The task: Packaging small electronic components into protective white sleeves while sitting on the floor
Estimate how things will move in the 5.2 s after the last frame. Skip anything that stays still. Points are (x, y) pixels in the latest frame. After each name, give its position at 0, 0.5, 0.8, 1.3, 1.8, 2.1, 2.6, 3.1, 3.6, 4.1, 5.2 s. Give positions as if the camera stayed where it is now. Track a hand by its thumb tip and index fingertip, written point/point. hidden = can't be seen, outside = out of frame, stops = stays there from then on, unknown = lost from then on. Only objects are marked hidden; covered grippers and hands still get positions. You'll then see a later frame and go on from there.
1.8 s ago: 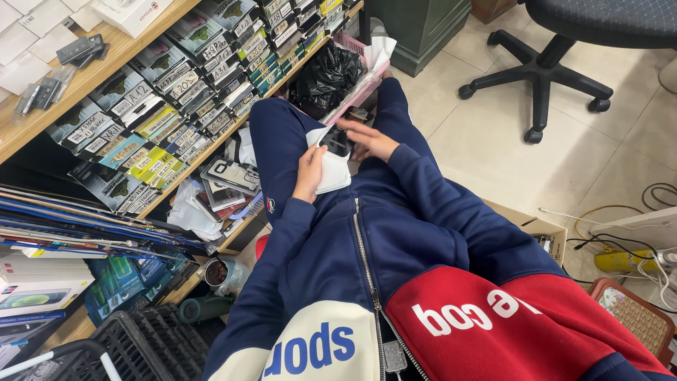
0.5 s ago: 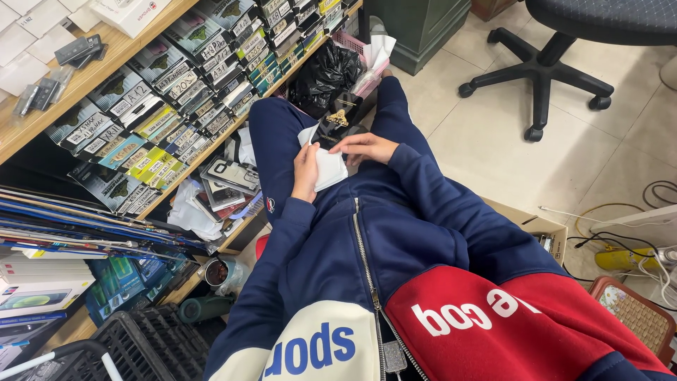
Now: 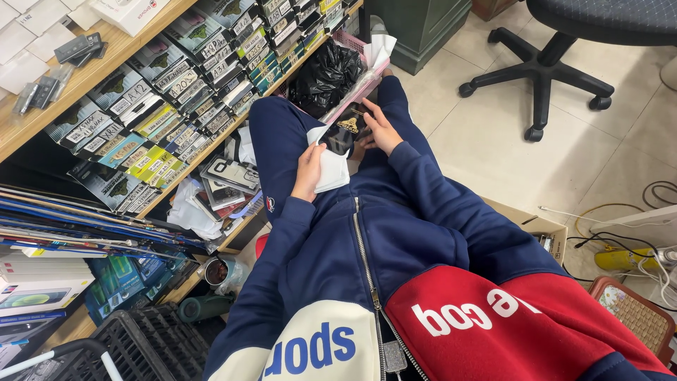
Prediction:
right hand: (364, 114)/(362, 99) (344, 145)/(331, 145) (352, 122)/(341, 120) (346, 134)/(335, 129) (346, 136)/(338, 141) (362, 116)/(358, 102) (342, 146)/(330, 138) (358, 121)/(353, 107) (348, 131)/(338, 122) (342, 143)/(332, 134) (345, 148)/(334, 148)

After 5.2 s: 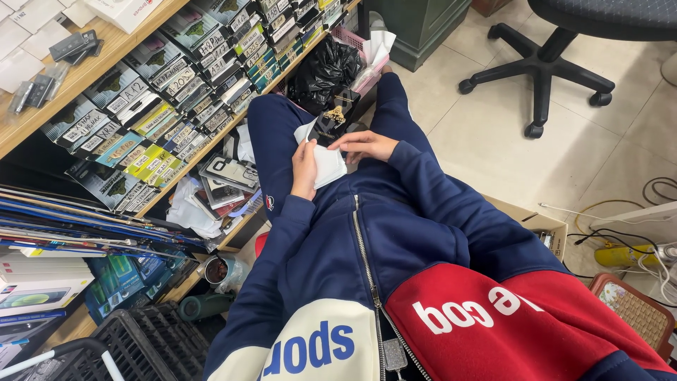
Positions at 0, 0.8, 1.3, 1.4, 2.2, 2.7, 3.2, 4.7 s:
stack of white sleeves: (327, 165) (328, 166) (329, 167) (330, 168) (331, 168) (332, 168) (332, 170) (321, 134)
black screen protector with gold emblem: (334, 117) (339, 130) (340, 133) (345, 131) (346, 132) (347, 124) (347, 129) (366, 107)
white protective sleeve: (310, 132) (318, 132) (320, 133) (323, 133) (325, 133) (322, 135) (324, 138) (339, 161)
left hand: (315, 140)/(318, 138) (321, 143)/(325, 138) (324, 143)/(327, 138) (325, 144)/(328, 139) (327, 145)/(331, 140) (328, 144)/(330, 139) (323, 136)/(329, 137) (329, 141)/(337, 141)
right hand: (343, 146)/(332, 147) (348, 128)/(340, 115) (347, 124)/(339, 115) (355, 118)/(350, 105) (354, 121)/(352, 104) (355, 120)/(357, 121) (355, 122)/(357, 124) (377, 104)/(373, 104)

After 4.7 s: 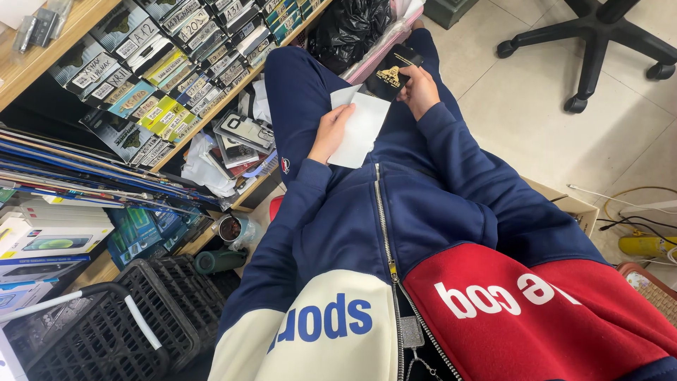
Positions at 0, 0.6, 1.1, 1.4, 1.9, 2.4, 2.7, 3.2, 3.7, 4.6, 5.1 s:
stack of white sleeves: (342, 101) (342, 101) (340, 100) (340, 101) (339, 102) (351, 128) (350, 125) (358, 125) (359, 126) (354, 130) (353, 126)
black screen protector with gold emblem: (392, 74) (376, 85) (369, 92) hidden hidden hidden hidden hidden hidden hidden hidden
white protective sleeve: (359, 130) (358, 132) (357, 133) (356, 133) (355, 136) (414, 90) (524, 93) (531, 214) (533, 232) hidden hidden
left hand: (350, 108)/(358, 109) (350, 109)/(357, 110) (349, 109)/(355, 110) (351, 109)/(357, 115) (347, 109)/(355, 114) (353, 118)/(360, 118) (352, 116)/(360, 117) (360, 116)/(367, 116) (362, 115)/(369, 116) (346, 121)/(362, 121) (349, 123)/(358, 112)
right hand: (405, 71)/(400, 71) (384, 89)/(382, 68) (380, 90)/(374, 84) (372, 97)/(369, 94) (369, 108)/(369, 104) (449, 69)/(444, 65) (569, 96)/(562, 90) (553, 210)/(557, 213) (552, 243)/(550, 240) (485, 99)/(486, 88) (368, 92)/(368, 92)

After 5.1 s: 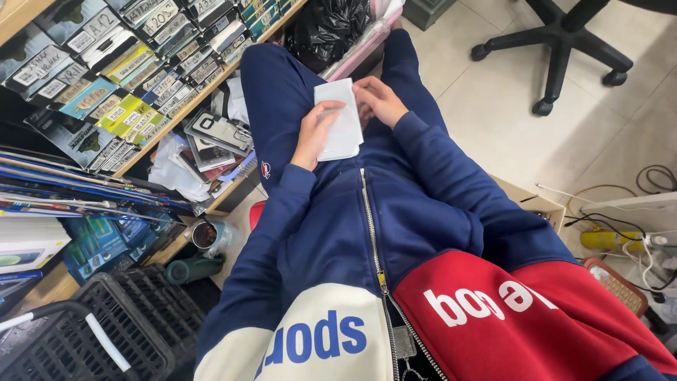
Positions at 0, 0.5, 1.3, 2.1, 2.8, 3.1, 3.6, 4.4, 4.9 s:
stack of white sleeves: (338, 122) (335, 144) (334, 144) (335, 147) (335, 149) (334, 149) (334, 149) (334, 145) (337, 140)
white protective sleeve: hidden (350, 109) (352, 113) (352, 115) (352, 113) (351, 110) (348, 112) (344, 105) (332, 98)
black screen protector with red graphic: hidden hidden hidden hidden (382, 73) (379, 69) (375, 70) (398, 67) (365, 86)
right hand: (354, 88)/(354, 87) (357, 95)/(363, 77) (374, 75)/(373, 81) (376, 77)/(377, 84) (380, 71)/(380, 77) (375, 72)/(375, 78) (370, 74)/(371, 82) (416, 61)/(409, 71) (375, 69)/(375, 80)

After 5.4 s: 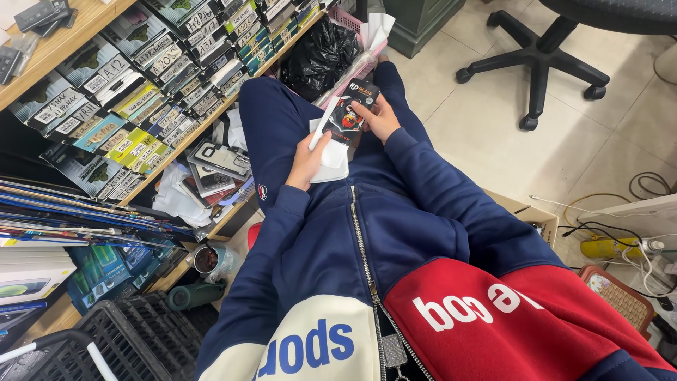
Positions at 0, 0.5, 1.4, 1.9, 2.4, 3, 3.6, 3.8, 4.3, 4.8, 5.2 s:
right hand: (352, 103)/(361, 98) (338, 128)/(330, 117) (336, 137)/(326, 127) (354, 106)/(350, 93) (353, 107)/(351, 92) (340, 133)/(329, 124) (344, 120)/(335, 111) (341, 135)/(331, 132) (357, 103)/(357, 86) (341, 131)/(332, 138) (355, 103)/(347, 98)

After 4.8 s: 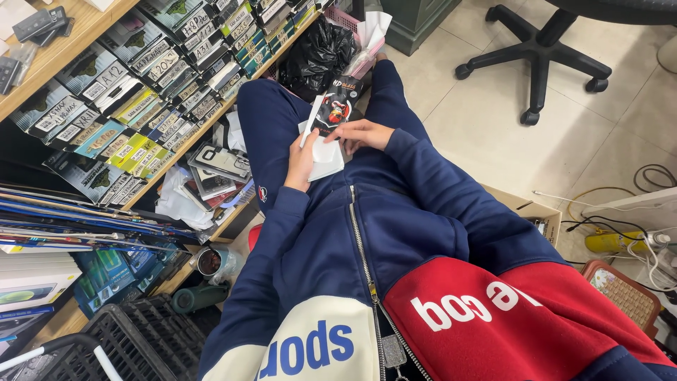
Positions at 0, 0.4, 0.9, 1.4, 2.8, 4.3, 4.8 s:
black screen protector with red graphic: (337, 107) (340, 112) (344, 115) (347, 120) (346, 120) (340, 111) (340, 115)
right hand: (338, 130)/(330, 137) (351, 101)/(343, 96) (338, 126)/(327, 117) (354, 101)/(350, 89) (355, 103)/(354, 87) (342, 126)/(332, 126) (351, 111)/(343, 101)

